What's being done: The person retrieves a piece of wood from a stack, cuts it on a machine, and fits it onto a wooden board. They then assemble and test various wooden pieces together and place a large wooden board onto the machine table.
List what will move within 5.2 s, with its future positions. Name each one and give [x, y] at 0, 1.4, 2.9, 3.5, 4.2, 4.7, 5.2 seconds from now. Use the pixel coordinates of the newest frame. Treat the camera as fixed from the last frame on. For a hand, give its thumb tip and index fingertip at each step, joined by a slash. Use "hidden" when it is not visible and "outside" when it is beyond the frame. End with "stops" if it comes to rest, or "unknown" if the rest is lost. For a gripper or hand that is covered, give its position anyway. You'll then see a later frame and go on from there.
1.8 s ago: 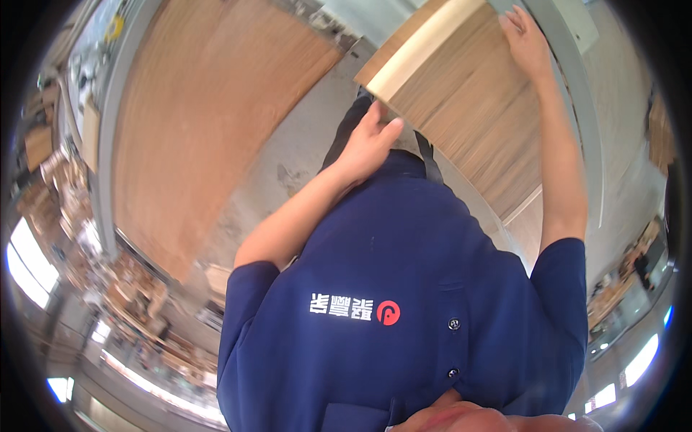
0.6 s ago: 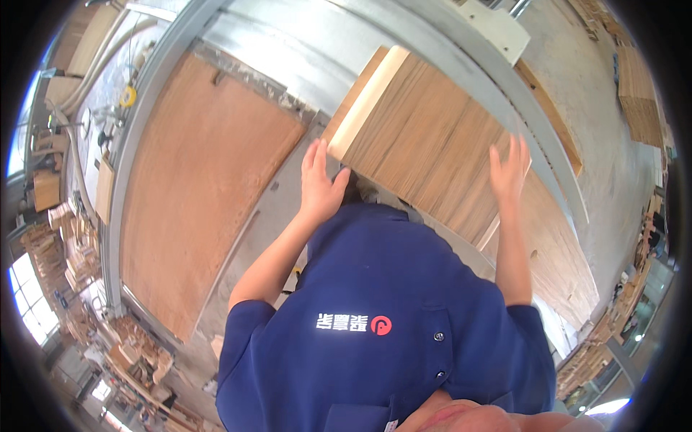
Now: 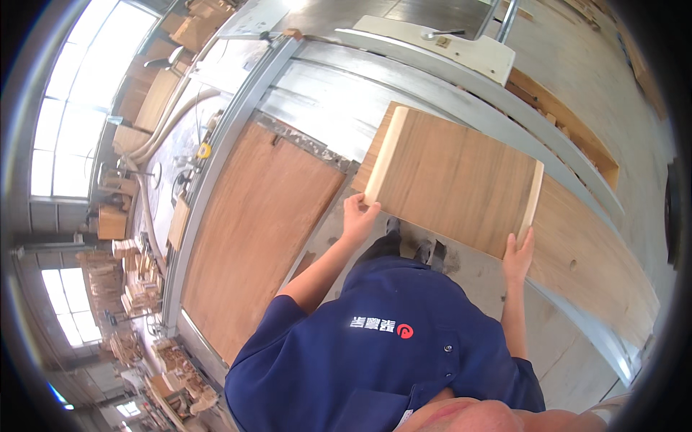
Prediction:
short wooden panel with end battens: [454, 180] [221, 269] hidden hidden [216, 266] stops
eyeglasses: hidden hidden hidden hidden [218, 196] [215, 248] hidden
left hand: [377, 205]/[363, 197] [248, 303]/[236, 305] [234, 394]/outside [141, 245]/[144, 190] [226, 205]/[225, 206] [232, 245]/[221, 243] [155, 188]/[105, 142]
right hand: [512, 236]/[530, 228] [282, 252]/[283, 239] [481, 252]/[486, 229] [484, 255]/[488, 234] [465, 214]/[481, 194] unknown

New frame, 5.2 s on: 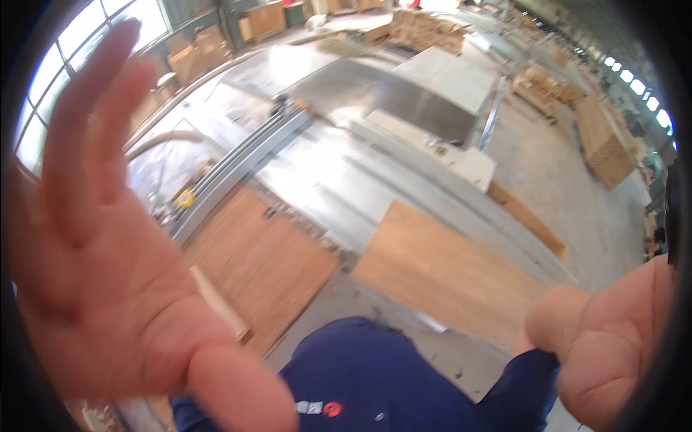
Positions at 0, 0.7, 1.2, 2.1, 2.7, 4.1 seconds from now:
long wooden board with two holes: [470, 278] [470, 278] [470, 278] [520, 298] [513, 298] [492, 297]
left hand: [304, 277]/[216, 162] [504, 230]/[525, 164] [471, 232]/[487, 192] [384, 273]/[386, 280] [393, 279]/[396, 281] [378, 251]/[372, 256]

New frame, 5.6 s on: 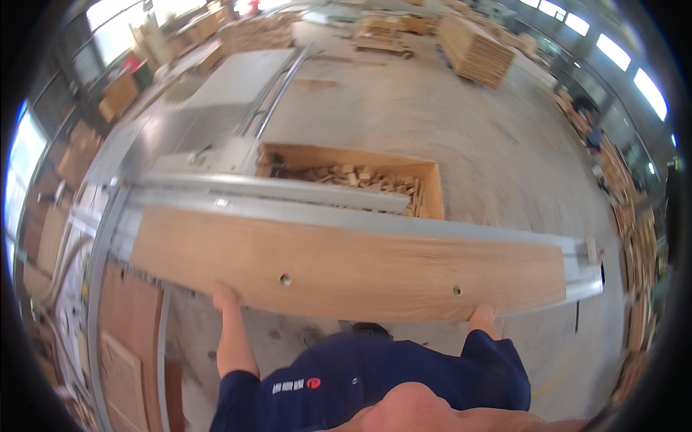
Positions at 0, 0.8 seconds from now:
long wooden board with two holes: [357, 272] [339, 258]
left hand: [213, 275]/[227, 285] [244, 277]/[253, 294]
right hand: [485, 305]/[483, 312] [494, 298]/[501, 295]

